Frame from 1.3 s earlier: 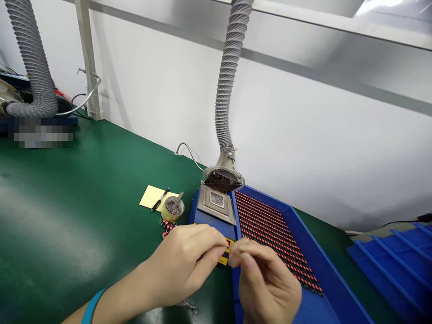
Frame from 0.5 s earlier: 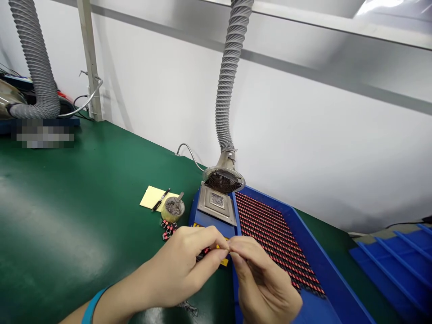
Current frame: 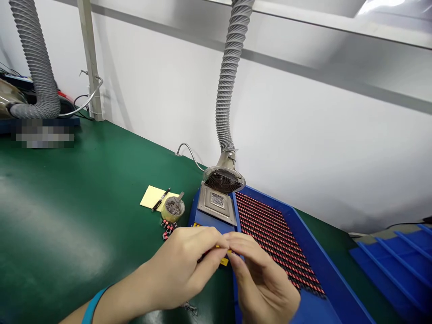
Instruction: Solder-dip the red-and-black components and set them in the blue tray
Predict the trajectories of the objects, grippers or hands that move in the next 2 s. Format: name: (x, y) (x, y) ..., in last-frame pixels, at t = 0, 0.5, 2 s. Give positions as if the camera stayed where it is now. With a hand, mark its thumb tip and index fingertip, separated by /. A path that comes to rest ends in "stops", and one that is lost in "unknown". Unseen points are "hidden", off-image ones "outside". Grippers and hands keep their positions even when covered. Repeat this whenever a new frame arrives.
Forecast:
red-and-black component: (204, 252) (204, 252) (200, 230)
left hand: (224, 248)/(229, 260) (225, 246)/(227, 262) (220, 232)/(224, 228)
right hand: (230, 253)/(231, 248) (230, 254)/(232, 248) (214, 235)/(212, 229)

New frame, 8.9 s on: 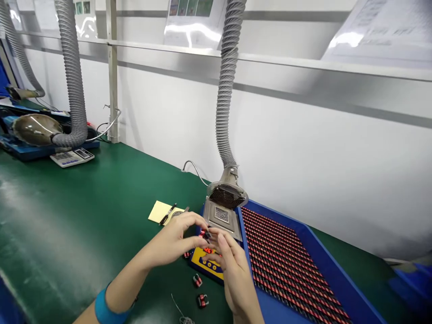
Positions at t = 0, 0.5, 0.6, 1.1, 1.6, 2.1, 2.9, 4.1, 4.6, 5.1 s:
red-and-black component: (205, 234) (208, 238) (203, 239) (212, 238) (208, 258) (209, 254) (209, 250) (196, 241) (196, 243) (194, 239)
left hand: (205, 238)/(207, 233) (217, 227)/(214, 231) (207, 215)/(204, 222) (222, 245)/(225, 225) (223, 283)/(228, 240) (223, 273)/(226, 238) (220, 258)/(227, 238) (216, 243)/(214, 251) (215, 246)/(214, 253) (214, 239)/(212, 248)
right hand: (218, 231)/(207, 227) (212, 238)/(211, 234) (209, 240)/(208, 236) (225, 241)/(226, 241) (250, 241)/(243, 254) (221, 247)/(217, 249) (222, 244)/(219, 254) (221, 248)/(222, 243) (216, 249)/(217, 240) (211, 257)/(210, 264)

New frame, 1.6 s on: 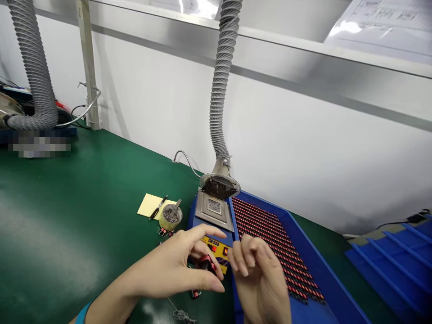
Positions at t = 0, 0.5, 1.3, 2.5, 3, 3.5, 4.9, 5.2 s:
red-and-black component: (207, 262) (208, 258) (208, 253) (192, 244) (193, 246) (190, 242) (194, 259) hidden
left hand: (225, 291)/(227, 239) (225, 279)/(226, 238) (220, 262)/(227, 238) (216, 245)/(213, 255) (214, 248)/(213, 257) (214, 241)/(211, 251) (213, 254)/(215, 264) (213, 260)/(217, 274)
right hand: (253, 241)/(245, 255) (221, 249)/(217, 252) (222, 245)/(218, 256) (220, 249)/(221, 244) (215, 250)/(216, 241) (209, 260)/(209, 269) (220, 257)/(218, 250) (232, 249)/(226, 282)

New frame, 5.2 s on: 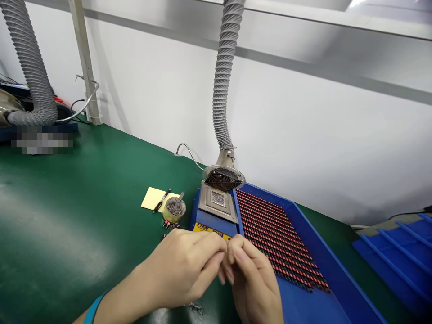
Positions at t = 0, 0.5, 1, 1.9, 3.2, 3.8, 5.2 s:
red-and-black component: hidden hidden hidden (198, 252) (201, 258) (199, 251) (193, 237)
left hand: (218, 253)/(223, 267) (219, 256)/(223, 270) (219, 254)/(224, 269) (221, 249)/(222, 263) (220, 249)/(225, 261) (224, 252)/(223, 266) (188, 195)/(190, 203)
right hand: (238, 243)/(232, 275) (238, 244)/(230, 277) (238, 243)/(230, 275) (225, 253)/(227, 250) (227, 253)/(225, 251) (230, 253)/(227, 258) (199, 237)/(200, 235)

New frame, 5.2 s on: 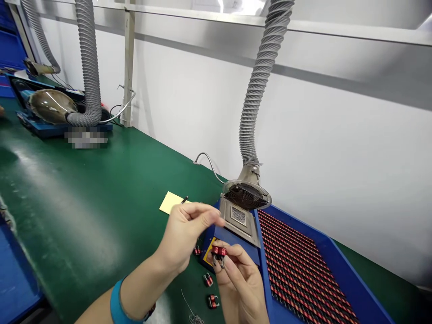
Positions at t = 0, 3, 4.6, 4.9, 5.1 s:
red-and-black component: (219, 253) (290, 247) outside hidden hidden
right hand: (226, 254)/(226, 252) (286, 250)/(288, 235) outside outside outside

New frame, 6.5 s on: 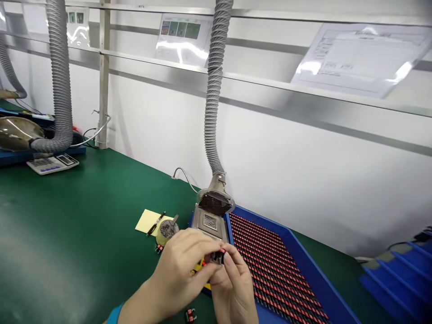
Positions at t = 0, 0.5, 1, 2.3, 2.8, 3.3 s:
red-and-black component: (217, 257) (193, 252) (202, 251) (203, 261) (189, 254) (187, 252)
left hand: (216, 261)/(224, 249) (195, 221)/(194, 230) (210, 259)/(214, 232) (210, 271)/(218, 247) (208, 254)/(206, 266) (205, 248)/(204, 261)
right hand: (224, 252)/(222, 246) (199, 255)/(203, 256) (218, 250)/(220, 251) (216, 251)/(213, 264) (210, 255)/(208, 258) (210, 257)/(211, 251)

